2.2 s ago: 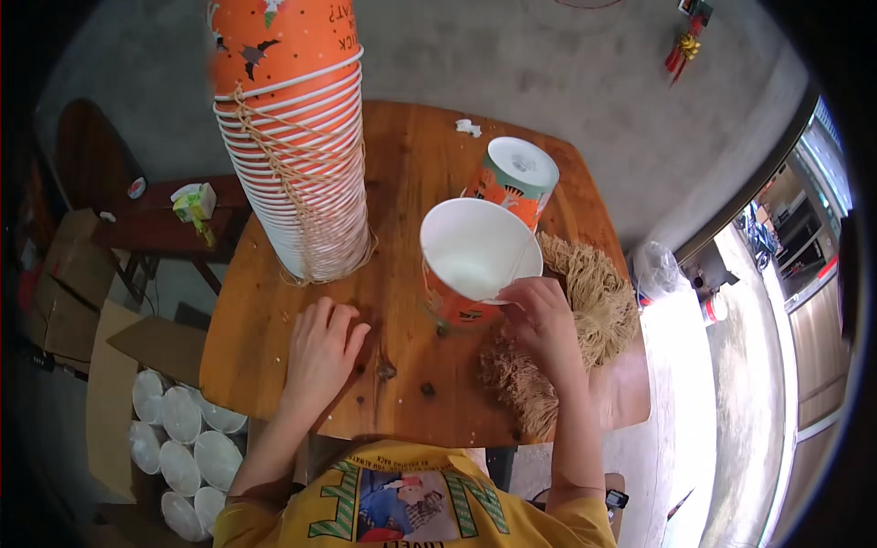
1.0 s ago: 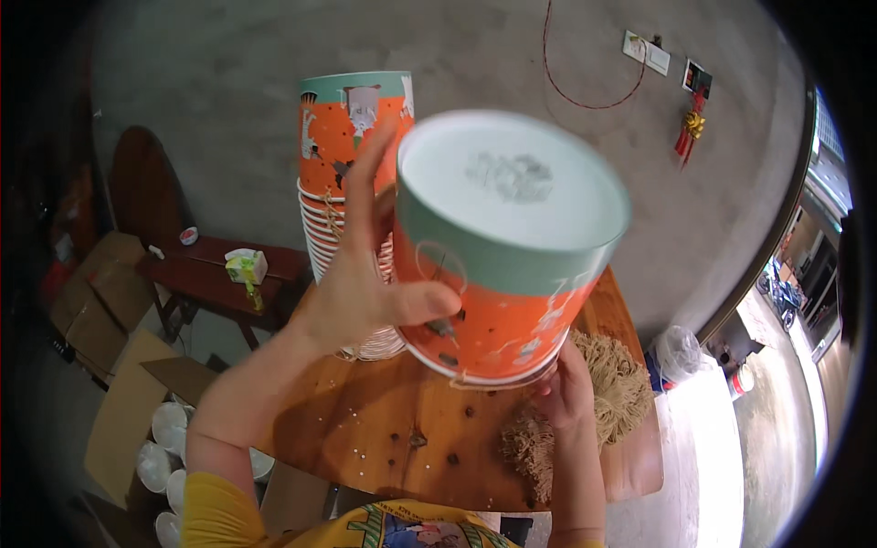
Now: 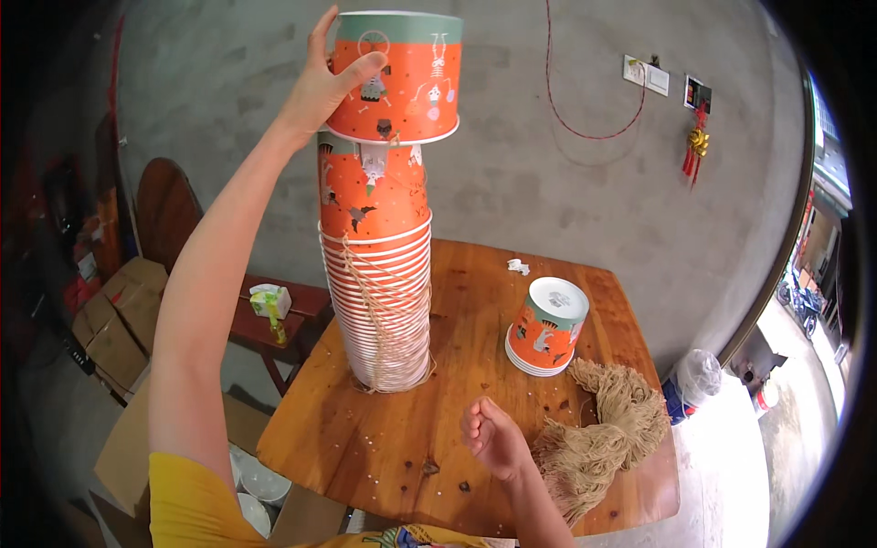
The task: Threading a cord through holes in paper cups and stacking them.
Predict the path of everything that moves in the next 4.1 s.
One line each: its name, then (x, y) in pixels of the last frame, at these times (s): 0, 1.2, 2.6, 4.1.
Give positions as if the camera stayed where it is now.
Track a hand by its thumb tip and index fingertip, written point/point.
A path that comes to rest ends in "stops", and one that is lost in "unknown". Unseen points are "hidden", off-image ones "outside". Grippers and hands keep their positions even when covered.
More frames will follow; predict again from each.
orange paper cup with cord: (392, 77) (369, 157) (377, 199) (377, 199)
left hand: (387, 62)/(333, 16) (327, 137)/(314, 105) (425, 426)/(429, 411) (440, 438)/(445, 422)
right hand: (486, 399)/(477, 411) (464, 413)/(457, 421) (452, 416)/(443, 426) (567, 334)/(581, 307)

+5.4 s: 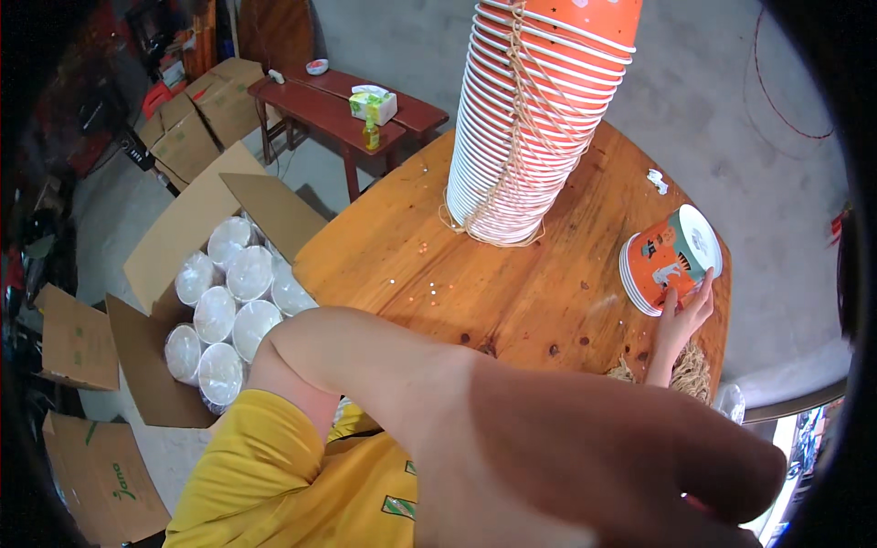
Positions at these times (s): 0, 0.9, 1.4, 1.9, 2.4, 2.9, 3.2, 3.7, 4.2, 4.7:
orange paper cup: (673, 258) (679, 259) (670, 250) (677, 244) (734, 242) (655, 278) (645, 278) (594, 293) (612, 295) (610, 296)
short stack of orange cups: (644, 274) (648, 281) (636, 277) (639, 269) (644, 241) (658, 234) stops
left hand: outside (557, 429)/(543, 423) (609, 269)/(610, 266) (609, 258)/(608, 259) (607, 252)/(606, 254) (608, 255)/(597, 230) (576, 297)/(605, 269) (562, 297)/(574, 287) (582, 337)/(610, 330) (576, 391)/(609, 384)
right hand: (676, 291)/(712, 270) (680, 283)/(710, 268) (694, 264)/(701, 258) (696, 266)/(703, 263) (761, 296)/(762, 290) (674, 364)/(667, 345) (655, 362)/(647, 341) (595, 372)/(590, 352) (641, 431)/(647, 420) (632, 419)/(640, 416)

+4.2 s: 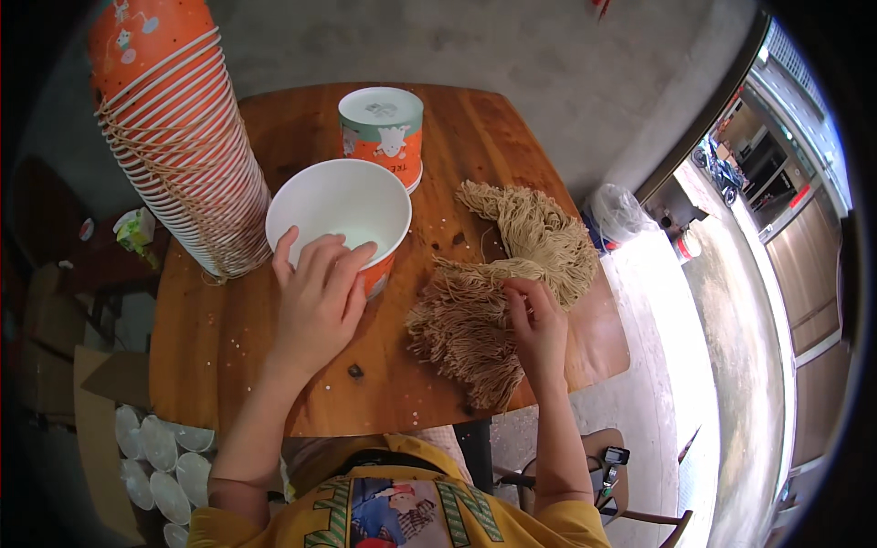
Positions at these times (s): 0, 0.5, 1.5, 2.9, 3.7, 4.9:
orange paper cup: (340, 226) (341, 228) (341, 228) (343, 244) (340, 268) (334, 225)
piece of twine cord: hidden hidden (391, 330) (373, 230) (358, 159) (376, 175)
left hand: (356, 280)/(367, 254) (389, 328)/(402, 298) (237, 394)/(237, 384) (298, 238)/(307, 232) (281, 253)/(291, 244) (279, 221)/(285, 219)
right hand: (513, 298)/(509, 285) (489, 299)/(492, 291) (268, 398)/(257, 379) (383, 240)/(384, 231) (361, 170)/(356, 170) (404, 137)/(393, 136)

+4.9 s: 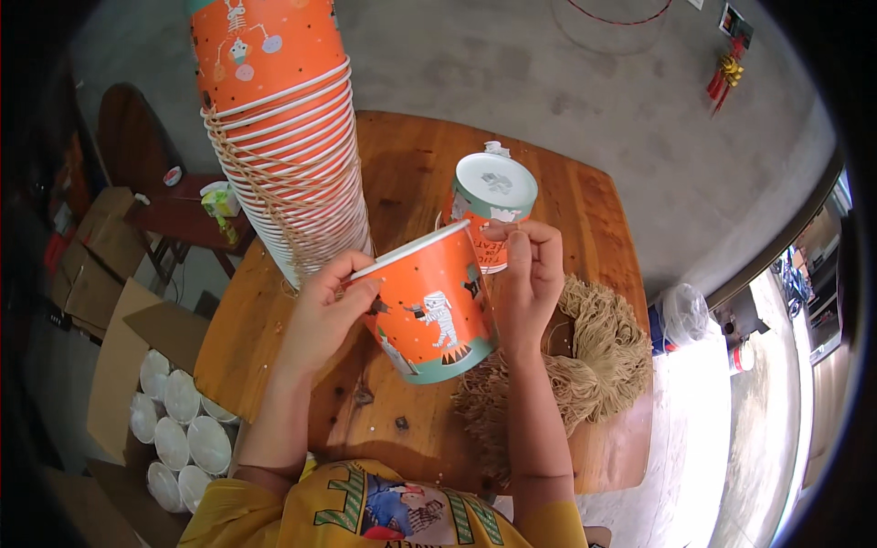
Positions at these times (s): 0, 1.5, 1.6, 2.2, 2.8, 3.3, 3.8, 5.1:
orange paper cup: (428, 301) (425, 264) (425, 268) (430, 293) (439, 258) (429, 241) (418, 283) (407, 266)
piece of twine cord: (480, 267) hidden hidden hidden (509, 246) (431, 288) (413, 343) hidden
left hand: (376, 282)/(382, 282) (371, 298)/(382, 291) (372, 301)/(384, 295) (368, 299)/(389, 291) (385, 308)/(373, 266) (371, 296)/(378, 275) (364, 294)/(374, 272) (333, 321)/(320, 295)
right hand: (515, 237)/(506, 233) (480, 252)/(476, 248) (484, 252)/(478, 252) (505, 243)/(501, 243) (507, 256)/(507, 252) (422, 298)/(426, 282) (365, 371)/(349, 344) (443, 277)/(419, 273)

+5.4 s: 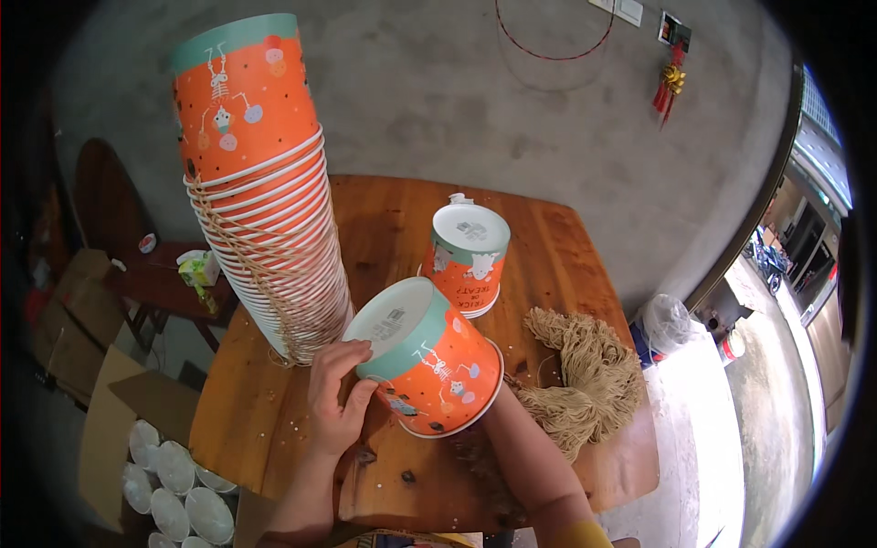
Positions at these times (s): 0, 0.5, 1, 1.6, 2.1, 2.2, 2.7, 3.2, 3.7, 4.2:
orange paper cup: (425, 356) (412, 351) (416, 351) (405, 321) (414, 319) (414, 320) (435, 365) (439, 353) (434, 352) (426, 352)
left hand: (376, 379)/(363, 354) (367, 371)/(361, 351) (345, 363)/(344, 349) (324, 357)/(330, 336) (356, 366)/(366, 348) (356, 366)/(366, 348) (371, 369)/(371, 352) (366, 362)/(373, 354) (359, 361)/(371, 349) (351, 359)/(366, 349)
right hand: (452, 323)/(420, 317) (442, 337)/(411, 333) (447, 347)/(430, 332) (514, 311)/(504, 312) (500, 319)/(493, 316) (500, 318)/(491, 315) (502, 315)/(493, 320) (485, 326)/(486, 321) (474, 332)/(479, 326) (472, 331)/(474, 326)

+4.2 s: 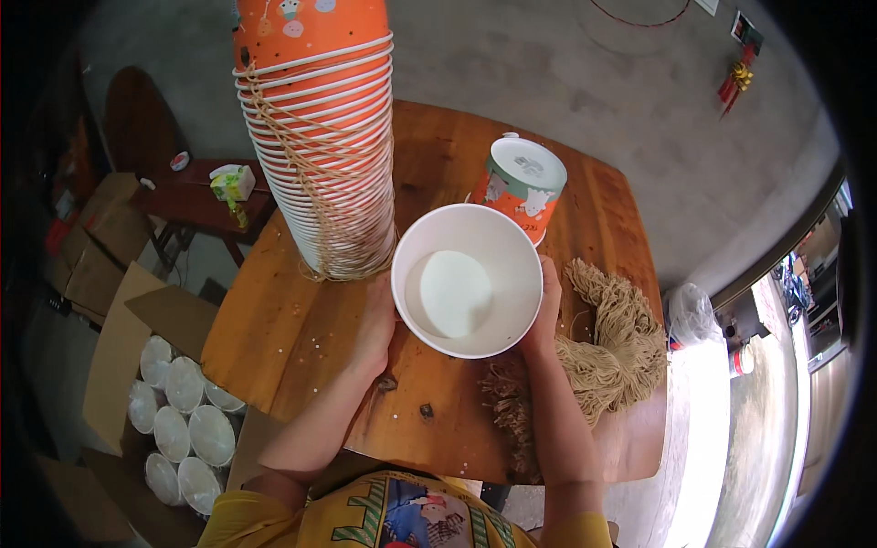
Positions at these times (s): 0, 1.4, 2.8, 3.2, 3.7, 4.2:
orange paper cup with cord: (311, 30) (311, 30) outside (319, 0) outside outside
orange paper cup: (467, 281) (533, 271) (515, 287) stops
tall stack of corded cups: (325, 142) (325, 142) (325, 126) (318, 124) (301, 114) (304, 56)
left hand: (388, 277)/(404, 270) (472, 298)/(478, 280) (295, 212)/(288, 127) (298, 213)/(276, 122) (282, 191)/(267, 102) (276, 136)/(257, 52)
right hand: (517, 267)/(519, 263) (579, 299)/(572, 306) (367, 197)/(395, 120) (358, 198)/(392, 125) (344, 172)/(385, 111) (346, 117)/(383, 64)

